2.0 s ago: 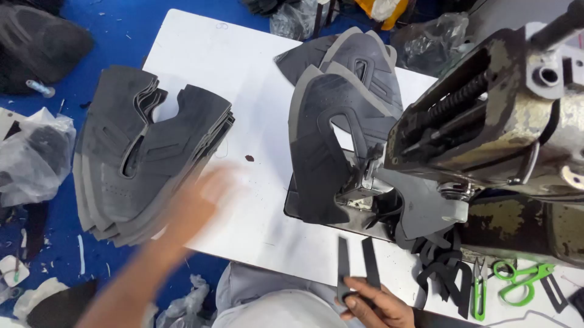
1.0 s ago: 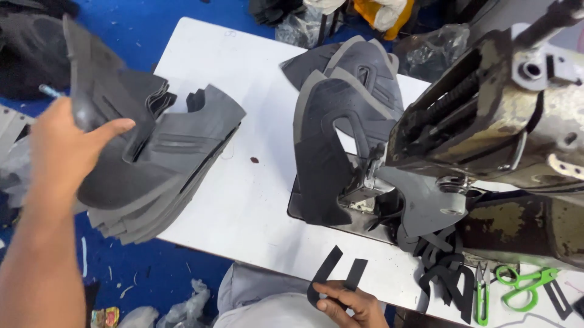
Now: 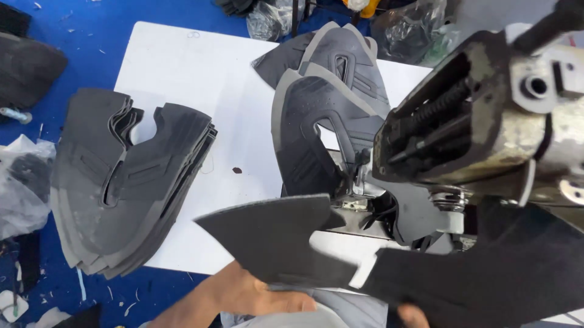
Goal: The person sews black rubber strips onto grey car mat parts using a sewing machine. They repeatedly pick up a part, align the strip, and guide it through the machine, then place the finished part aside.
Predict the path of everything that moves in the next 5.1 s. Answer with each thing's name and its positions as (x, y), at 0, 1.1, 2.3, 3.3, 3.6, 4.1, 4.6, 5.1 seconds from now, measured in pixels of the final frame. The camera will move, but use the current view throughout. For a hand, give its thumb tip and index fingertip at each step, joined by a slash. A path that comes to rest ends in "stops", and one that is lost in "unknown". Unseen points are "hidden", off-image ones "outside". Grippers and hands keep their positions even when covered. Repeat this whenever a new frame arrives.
grey part with sewn strip: (321, 132) (321, 132) (321, 132) (321, 132) (321, 132) (321, 140) (325, 22) hidden
grey slotted part: (360, 269) (344, 216) (338, 215) (338, 199) (337, 197) (347, 202) (339, 202) (335, 193)
black U-shaped rubber strip: hidden (408, 276) (356, 228) (357, 212) (356, 210) (361, 215) (353, 215) (349, 205)
left hand: (310, 297)/(313, 263) (329, 249)/(342, 240) (336, 254)/(337, 234) (341, 234)/(345, 219) (342, 237)/(345, 222) (345, 231)/(348, 218) (343, 231)/(344, 219) (339, 227)/(344, 208)
right hand: (414, 324)/(428, 306) (397, 287)/(395, 267) (346, 240)/(361, 230) (352, 209)/(354, 192) (353, 214)/(354, 199) (345, 90)/(354, 89) (392, 40)/(409, 19) (367, 215)/(347, 190)

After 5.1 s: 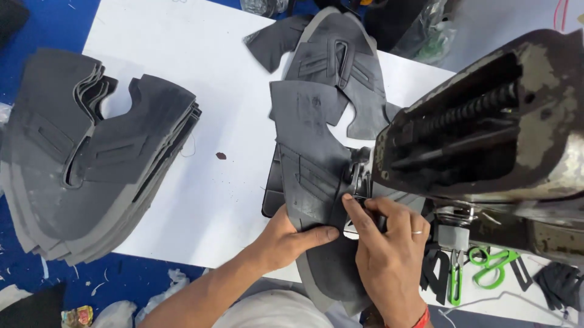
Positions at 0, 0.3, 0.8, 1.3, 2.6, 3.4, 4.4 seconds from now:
grey slotted part: (333, 196) (332, 188) (334, 169) (336, 168) (350, 178) (345, 189) (347, 205)
black U-shaped rubber strip: (347, 210) (348, 198) (353, 179) (353, 172) (364, 173) (354, 184) (356, 196)
left hand: (335, 232)/(340, 210) (339, 221)/(343, 205) (345, 196)/(347, 178) (337, 202)/(319, 161) (365, 144)/(359, 127) (345, 220)/(345, 213) (344, 175)/(336, 158)
right hand: (365, 221)/(349, 196) (374, 218)/(349, 187) (361, 209)/(368, 191) (361, 211)/(367, 194) (366, 205)/(390, 180) (362, 217)/(359, 197) (357, 217)/(362, 194)

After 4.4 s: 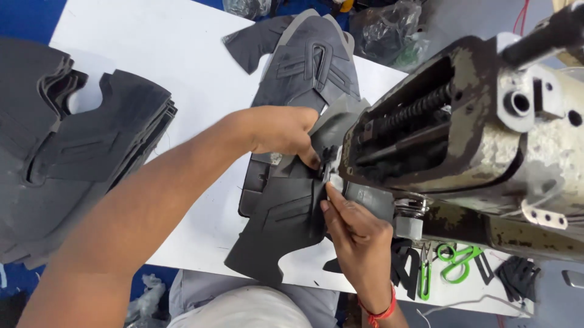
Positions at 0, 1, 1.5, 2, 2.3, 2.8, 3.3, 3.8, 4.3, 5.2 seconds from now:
grey slotted part: (315, 196) (305, 195) (308, 193) (307, 184) (312, 173) (296, 159) (300, 180) (297, 175) (301, 205) (304, 194)
black U-shaped rubber strip: (324, 187) (314, 191) (316, 184) (320, 167) (327, 148) (298, 130) (306, 159) (307, 159) (308, 197) (310, 190)
left hand: (313, 167)/(307, 151) (309, 196)/(303, 143) (308, 184)/(308, 124) (312, 161)/(309, 105) (314, 149)/(313, 106) (290, 152)/(277, 110) (298, 155)/(307, 148) (301, 162)/(312, 152) (310, 212)/(306, 177) (297, 208)/(279, 204)
right hand: (323, 207)/(328, 184) (311, 228)/(323, 196) (311, 215)/(324, 191) (319, 199)/(325, 183) (324, 198)/(328, 183) (317, 220)/(328, 190) (345, 201)/(342, 181) (335, 204)/(337, 179) (290, 271)/(334, 212) (298, 231)/(342, 188)

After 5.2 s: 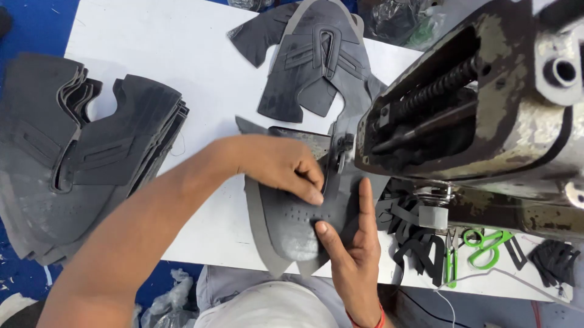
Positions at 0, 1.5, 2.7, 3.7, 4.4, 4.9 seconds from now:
grey slotted part: (324, 187) (305, 158) (317, 164) (321, 126) (313, 113) (303, 130)
black U-shaped rubber strip: (330, 182) (310, 147) (320, 162) (325, 122) (323, 114) (319, 133)
left hand: (319, 201)/(299, 198) (337, 178)/(317, 177) (325, 194)/(323, 168) (334, 153)/(343, 129) (319, 141)/(312, 120) (245, 203)/(247, 189)
right hand: (320, 224)/(364, 178) (368, 194)/(377, 179) (349, 227)/(369, 192) (363, 168)/(364, 159) (446, 170)/(450, 154) (407, 146)/(413, 128)

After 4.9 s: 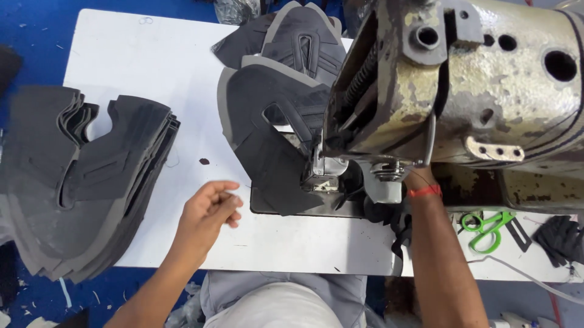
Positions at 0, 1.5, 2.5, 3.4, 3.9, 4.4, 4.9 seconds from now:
grey slotted part: (80, 178) (89, 171) (289, 229) (310, 182) (305, 182) (305, 185) (316, 188)
black U-shaped rubber strip: hidden (290, 269) (378, 252) (436, 227) (325, 210) (322, 210) (329, 211)
left hand: (236, 199)/(238, 187) (71, 176)/(3, 178) (268, 262)/(275, 229) (293, 229)/(309, 211) (294, 215)/(301, 209) (302, 226)/(305, 208) (305, 226)/(305, 207)
right hand: (395, 135)/(399, 117) (281, 302)/(272, 292) (349, 284)/(348, 268) (400, 226)/(408, 213) (319, 237)/(311, 207) (329, 229)/(336, 195) (345, 234)/(356, 223)

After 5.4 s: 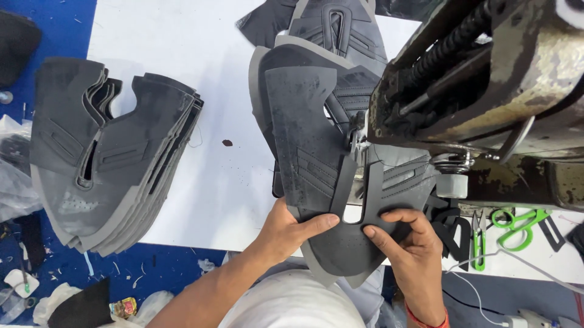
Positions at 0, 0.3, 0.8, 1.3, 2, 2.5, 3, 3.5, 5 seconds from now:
grey slotted part: (338, 84) (338, 84) (338, 84) (338, 84) (338, 84) outside hidden hidden hidden
grey slotted part: (345, 182) (340, 178) (338, 174) (336, 168) (340, 175) (346, 174) (334, 166) (334, 149) (354, 135)
black U-shaped rubber strip: (356, 208) (356, 205) (354, 195) (353, 186) (355, 193) (360, 192) (350, 182) (351, 156) (368, 143)
left hand: (335, 221)/(334, 203) (336, 216)/(335, 206) (332, 218)/(333, 203) (336, 206)/(339, 190) (340, 203)/(339, 194) (344, 204)/(344, 192) (337, 199)/(342, 179) (342, 181)/(345, 166) (361, 125)/(373, 100)
right hand: (371, 231)/(384, 218) (394, 225)/(408, 217) (346, 192)/(348, 181) (347, 177)/(349, 161) (390, 114)/(397, 91) (330, 10)/outside (373, 187)/(355, 164) (375, 178)/(344, 153) (362, 162)/(374, 152)

